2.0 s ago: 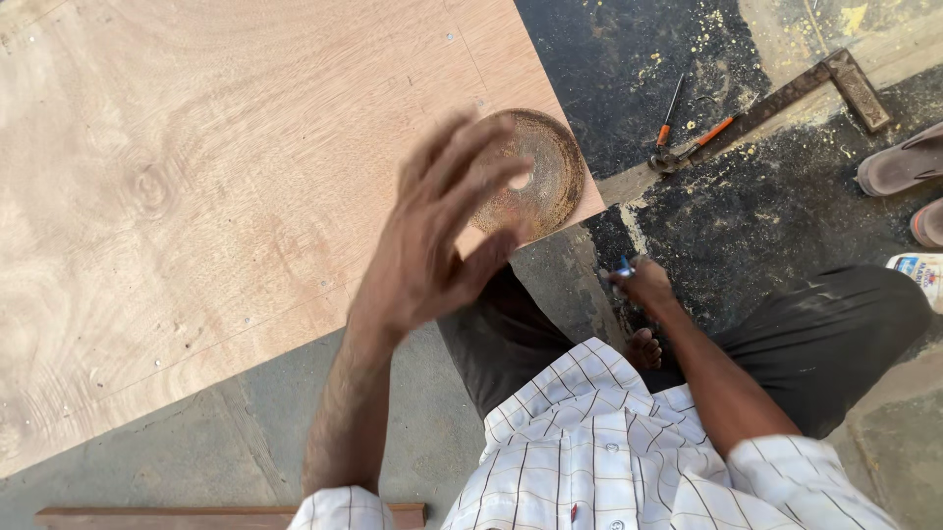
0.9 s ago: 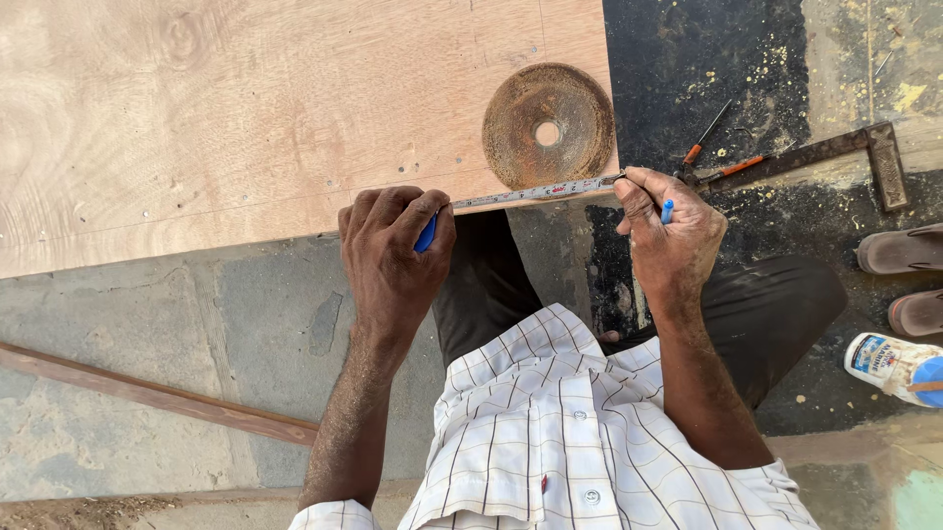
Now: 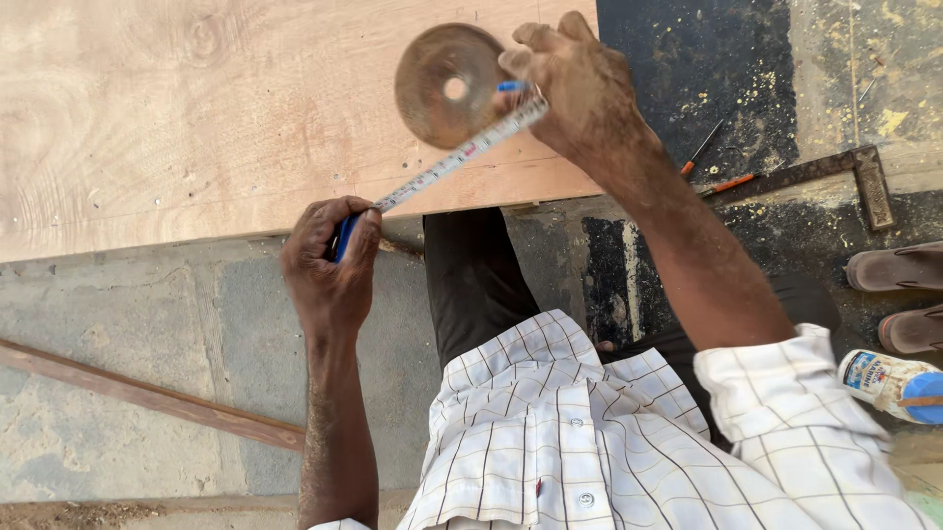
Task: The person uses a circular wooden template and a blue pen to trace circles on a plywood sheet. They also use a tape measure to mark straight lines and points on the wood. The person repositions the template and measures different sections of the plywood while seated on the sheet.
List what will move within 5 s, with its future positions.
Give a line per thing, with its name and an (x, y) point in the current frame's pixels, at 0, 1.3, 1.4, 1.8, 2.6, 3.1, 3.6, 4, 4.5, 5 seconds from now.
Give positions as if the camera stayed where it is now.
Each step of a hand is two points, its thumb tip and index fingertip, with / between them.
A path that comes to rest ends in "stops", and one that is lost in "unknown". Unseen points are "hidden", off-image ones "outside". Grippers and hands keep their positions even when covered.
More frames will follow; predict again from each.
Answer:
round brown disc with center hole: (454, 87) (436, 68) stops
blue tape measure: (345, 236) (441, 224) (441, 223) (442, 222) (585, 108) (623, 136) (618, 111) (624, 114) stops
blue pen: (511, 87) (647, 213) (645, 213) (645, 211) (677, 238) (677, 270) (649, 223) (647, 208) (656, 205) (653, 202)
left hand: (373, 211)/(369, 205) (462, 207)/(456, 202) (461, 208)/(456, 203) (461, 207)/(456, 202) (608, 109)/(596, 110) (623, 151)/(625, 147) (625, 125)/(613, 121) (630, 123)/(632, 126) (634, 125)/(641, 119) (635, 124)/(640, 118)
right hand: (509, 81)/(528, 62) (599, 205)/(598, 190) (597, 206)/(596, 191) (599, 202)/(598, 189) (631, 208)/(644, 192) (669, 231)/(663, 203) (629, 195)/(638, 179) (627, 180)/(641, 165) stops

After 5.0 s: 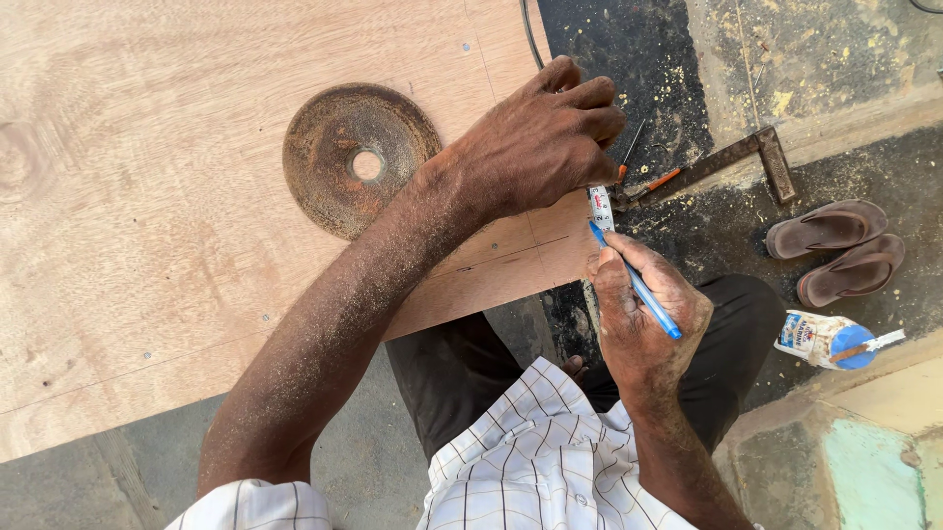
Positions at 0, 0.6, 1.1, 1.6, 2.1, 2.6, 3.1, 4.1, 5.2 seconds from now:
round brown disc with center hole: (362, 160) (362, 160) (419, 162) (516, 212) (521, 208) (530, 212) (524, 217) (534, 219) (532, 215)
blue tape measure: (595, 187) (562, 130) (185, 248) stops
blue pen: (635, 280) (753, 322) (707, 313) (655, 324) (584, 293) (601, 286) (602, 289) (598, 320) (605, 304)
left hand: (591, 186)/(593, 177) (566, 135)/(567, 114) (431, 214)/(405, 134) (521, 298)/(507, 186) (524, 295)/(521, 188) (540, 290)/(548, 186) (530, 293)/(545, 197) (541, 301)/(554, 200) (523, 287)/(558, 197)
right hand: (607, 255)/(609, 236) (742, 291)/(739, 255) (691, 290)/(678, 263) (637, 304)/(623, 281) (552, 303)/(562, 257) (577, 284)/(573, 251) (578, 282)/(571, 253) (569, 311)/(573, 281) (586, 302)/(578, 273)

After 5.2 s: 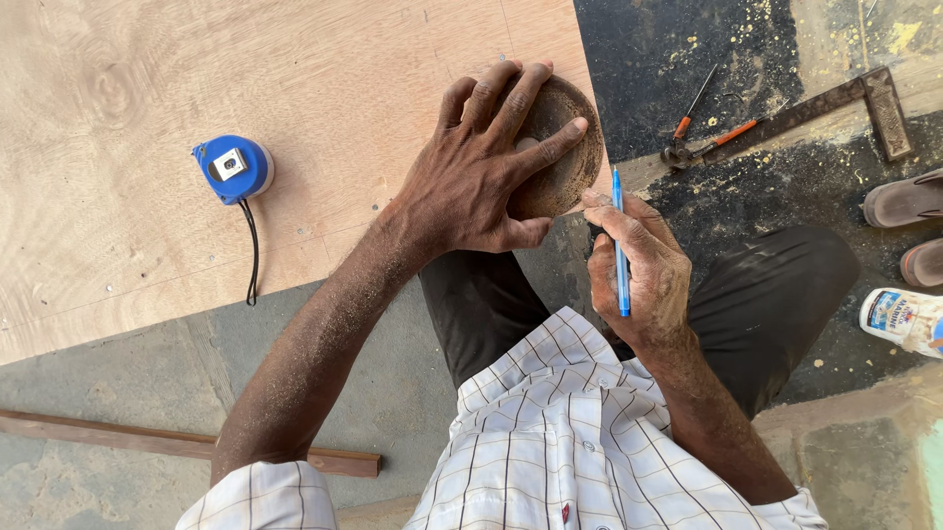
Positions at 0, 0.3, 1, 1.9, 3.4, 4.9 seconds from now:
blue pen: (620, 241) (623, 241) (676, 275) (674, 279) (661, 202) (675, 205)
right hand: (603, 240)/(592, 208) (606, 238)/(596, 204) (664, 260)/(669, 242) (649, 260)/(657, 239) (627, 182)/(634, 168) (637, 187)/(645, 169)

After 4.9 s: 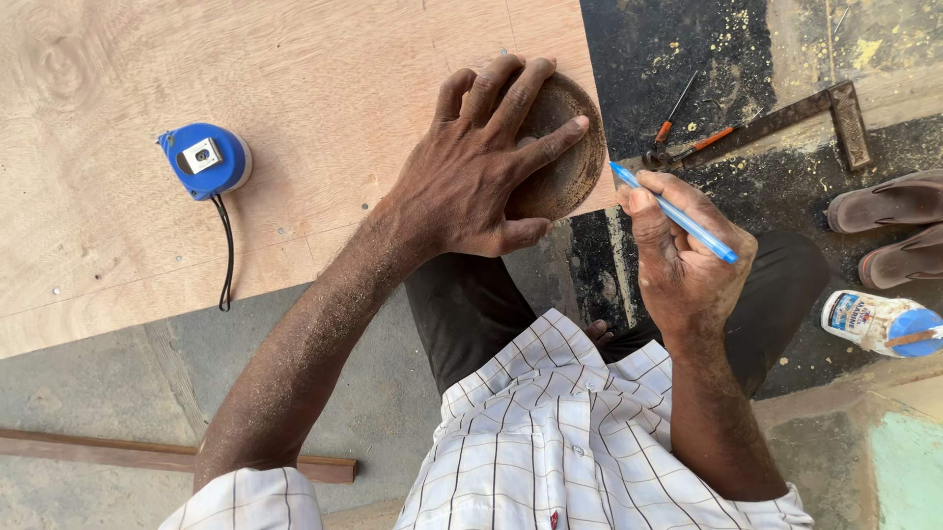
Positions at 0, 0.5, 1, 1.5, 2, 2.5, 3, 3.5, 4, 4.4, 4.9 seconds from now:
blue pen: (673, 212) (667, 201) (666, 188) (653, 221) (578, 285) (630, 251) (623, 276) (685, 158) (614, 244) (655, 224) (674, 127)
right hand: (637, 192)/(643, 174) (631, 185)/(643, 167) (632, 172)/(643, 153) (619, 203)/(629, 183) (548, 261)/(556, 241) (594, 226)/(609, 207) (590, 255)/(594, 241) (641, 159)/(637, 157) (596, 226)/(612, 210) (620, 206)/(627, 190) (629, 142)/(627, 148)

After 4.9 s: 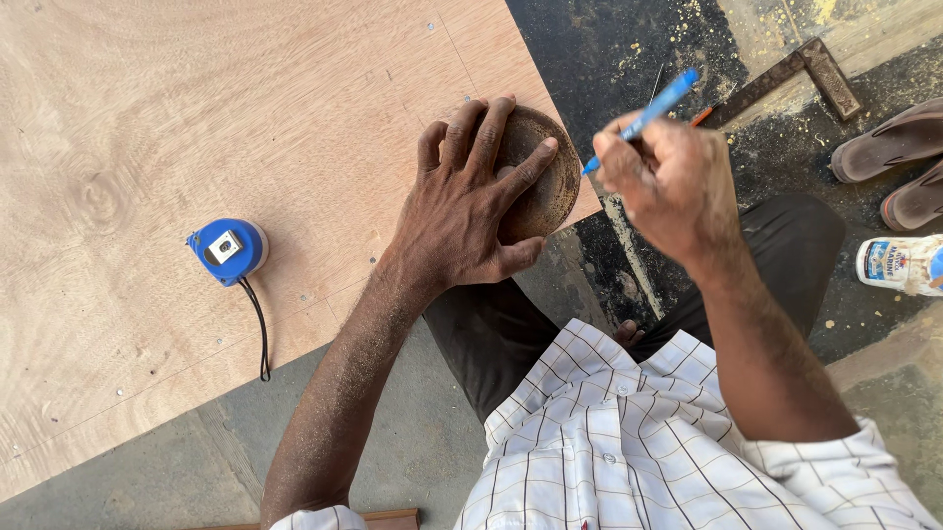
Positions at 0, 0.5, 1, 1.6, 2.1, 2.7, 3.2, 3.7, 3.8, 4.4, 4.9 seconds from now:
round brown disc with center hole: (529, 172) (532, 171) (534, 170) (537, 166) (532, 172) (460, 149) (648, 273) (665, 267) (676, 280) outside outside
blue tape measure: (230, 249) (230, 249) (230, 249) (230, 249) (230, 249) (230, 249) (230, 249) (261, 252) (271, 254) outside outside
blue pen: (642, 121) (615, 258) (636, 210) (682, 224) (631, 120) (763, 153) (749, 268) (738, 259) (758, 273) outside outside
left hand: (550, 242)/(551, 150) (545, 236)/(550, 147) (547, 239)/(555, 145) (550, 237)/(556, 142) (550, 240)/(552, 148) (506, 226)/(466, 106) (566, 313)/(501, 236) (275, 239)/(259, 241) (277, 240)/(262, 240) outside outside
right hand: (602, 144)/(605, 148) (580, 247)/(589, 232) (600, 197)/(607, 183) (635, 212)/(634, 197) (598, 140)/(604, 152) (726, 152)/(714, 162) (698, 273)/(678, 249) (699, 244)/(680, 242) (720, 261)/(703, 261) outside outside

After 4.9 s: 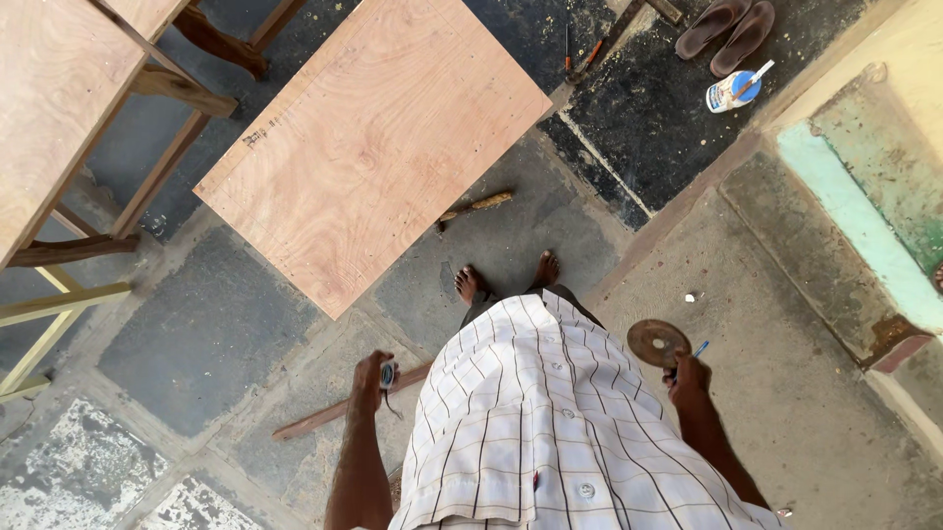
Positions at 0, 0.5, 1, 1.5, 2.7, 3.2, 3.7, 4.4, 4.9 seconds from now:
round brown disc with center hole: (659, 343) (644, 371) (614, 391) (605, 405) (634, 146) (436, 104) (426, 96) stops
blue tape measure: (387, 374) (408, 371) (387, 370) (386, 357) (404, 382) (364, 157) outside outside outside
blue pen: (697, 352) (680, 379) (645, 402) (630, 414) (666, 147) (466, 109) (538, 175) (515, 175) (587, 153)
left hand: (388, 344)/(399, 348) (414, 341)/(423, 346) (398, 341)/(404, 347) (396, 329)/(401, 337) (401, 361)/(409, 373) (235, 232)/(237, 239) (346, 5)/(335, 3) outside/(313, 1) (358, 21)/(352, 19)
right hand: (673, 334)/(673, 343) (656, 366)/(655, 371) (625, 392)/(624, 392) (611, 407)/(608, 409) (643, 145)/(643, 157) (450, 98)/(458, 114) (546, 162)/(523, 167) (516, 162)/(493, 165) (584, 133)/(574, 146)

